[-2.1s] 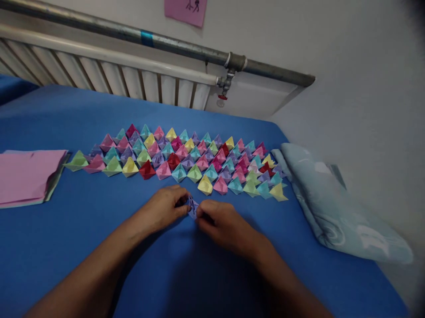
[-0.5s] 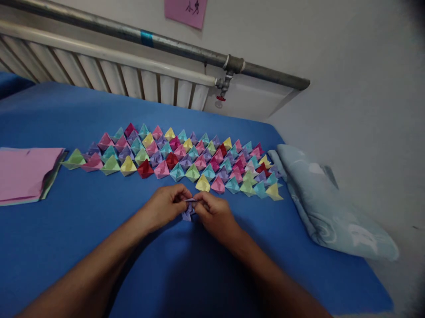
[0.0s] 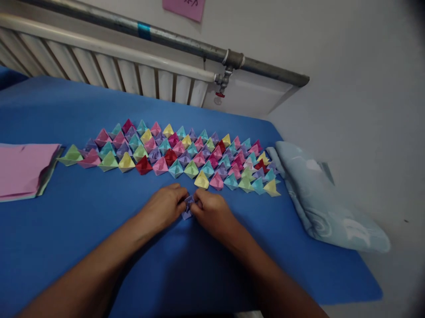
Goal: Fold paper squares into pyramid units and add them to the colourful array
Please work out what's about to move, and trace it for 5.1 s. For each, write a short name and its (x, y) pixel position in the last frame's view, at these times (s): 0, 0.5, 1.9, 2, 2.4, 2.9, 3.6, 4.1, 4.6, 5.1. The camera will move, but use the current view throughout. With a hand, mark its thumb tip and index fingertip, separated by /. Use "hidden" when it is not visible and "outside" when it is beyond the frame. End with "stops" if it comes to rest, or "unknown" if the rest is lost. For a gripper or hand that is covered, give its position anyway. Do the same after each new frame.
purple folded paper pyramid unit: (188, 208) (189, 208) (185, 211) (185, 211) (182, 219) (179, 214) (182, 214) (183, 211) (186, 209) (187, 209)
left hand: (185, 202)/(185, 206) (185, 201)/(185, 204) (185, 190)/(187, 192) (186, 192)/(189, 193) (182, 196)/(186, 196) (177, 211)/(179, 207) (177, 211)/(178, 212) (180, 209)/(181, 210) (183, 203)/(182, 206) (182, 202)/(181, 206)
right hand: (196, 204)/(195, 207) (194, 200)/(195, 204) (193, 201)/(191, 201) (188, 219)/(194, 215) (194, 209)/(186, 216) (188, 217)/(189, 212) (190, 213)/(189, 215) (192, 211)/(188, 212) (191, 207)/(189, 210) (193, 204)/(192, 208)

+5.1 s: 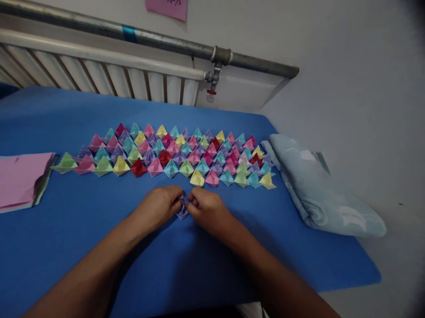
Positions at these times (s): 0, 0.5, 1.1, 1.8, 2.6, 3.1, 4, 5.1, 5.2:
right hand: (189, 203)/(189, 206) (189, 201)/(189, 205) (191, 206)/(189, 205) (192, 202)/(191, 206) (191, 201)/(191, 205) (191, 201)/(192, 205) (190, 200)/(192, 204) (199, 200)/(196, 203) (203, 198)/(201, 202)

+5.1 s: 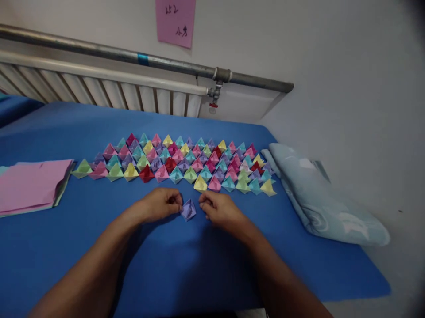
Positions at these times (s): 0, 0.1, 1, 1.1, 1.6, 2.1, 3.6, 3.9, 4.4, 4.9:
purple folded paper pyramid unit: (189, 210) (189, 210) (190, 210) (189, 210) (191, 210) (189, 211) (185, 218) (185, 218) (188, 216) (188, 216)
left hand: (183, 209)/(180, 209) (181, 207)/(178, 207) (185, 206)/(183, 210) (185, 206)/(183, 210) (187, 204)/(185, 208) (184, 203)/(186, 205) (180, 200)/(183, 203) (179, 204)/(181, 206) (184, 211)/(183, 211) (184, 212)/(183, 211)
right hand: (202, 205)/(199, 207) (206, 203)/(204, 207) (194, 203)/(193, 206) (194, 204)/(193, 206) (193, 204)/(192, 207) (193, 205)/(192, 209) (195, 209)/(194, 212) (195, 218)/(194, 215) (194, 215)/(195, 213) (193, 213)/(195, 211)

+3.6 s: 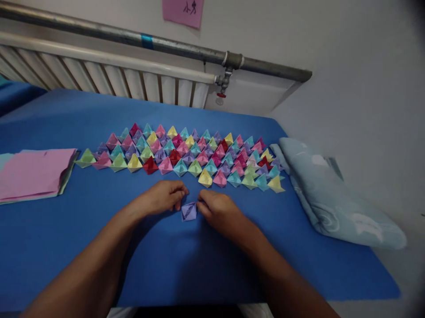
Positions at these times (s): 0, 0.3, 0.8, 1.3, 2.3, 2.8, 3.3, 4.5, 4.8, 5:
purple folded paper pyramid unit: (189, 211) (189, 211) (192, 210) (192, 209) (193, 209) (190, 201) (190, 181) (191, 178) stops
left hand: (184, 193)/(187, 197) (183, 197)/(185, 199) (189, 205)/(187, 204) (188, 206)/(187, 204) (177, 207)/(179, 207) (174, 197)/(175, 199) (183, 192)/(181, 190) (187, 186)/(182, 186) stops
right hand: (199, 203)/(199, 206) (199, 212)/(199, 208) (199, 208)/(200, 206) (197, 206)/(200, 205) (212, 208)/(211, 210) (197, 213)/(194, 217) (199, 193)/(191, 190) (203, 198)/(201, 198) (216, 194)/(213, 192) (212, 194)/(208, 186)

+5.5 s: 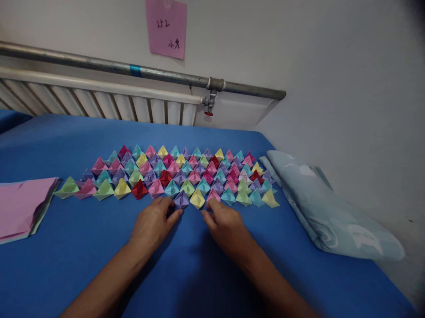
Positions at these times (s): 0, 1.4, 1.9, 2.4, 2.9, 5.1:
right hand: (205, 210)/(204, 211) (199, 209)/(196, 206) (216, 204)/(213, 202) (217, 204)/(215, 209) (237, 198)/(236, 201) unknown

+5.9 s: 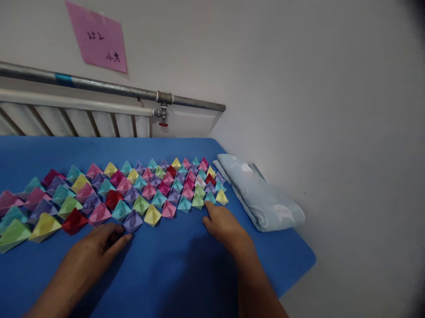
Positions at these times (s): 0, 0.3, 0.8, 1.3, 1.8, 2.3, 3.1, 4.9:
left hand: (129, 234)/(125, 235) (130, 233)/(125, 235) (130, 234)/(125, 235) (129, 234)/(124, 234) (128, 234)/(124, 234) (130, 235)/(124, 234) (105, 246)/(111, 244) outside
right hand: (207, 217)/(204, 207) (207, 217)/(205, 214) (205, 218)/(201, 213) (196, 218)/(192, 220) (190, 212)/(183, 210) (189, 209)/(186, 213) (192, 206)/(189, 210) (208, 259)/(205, 243)

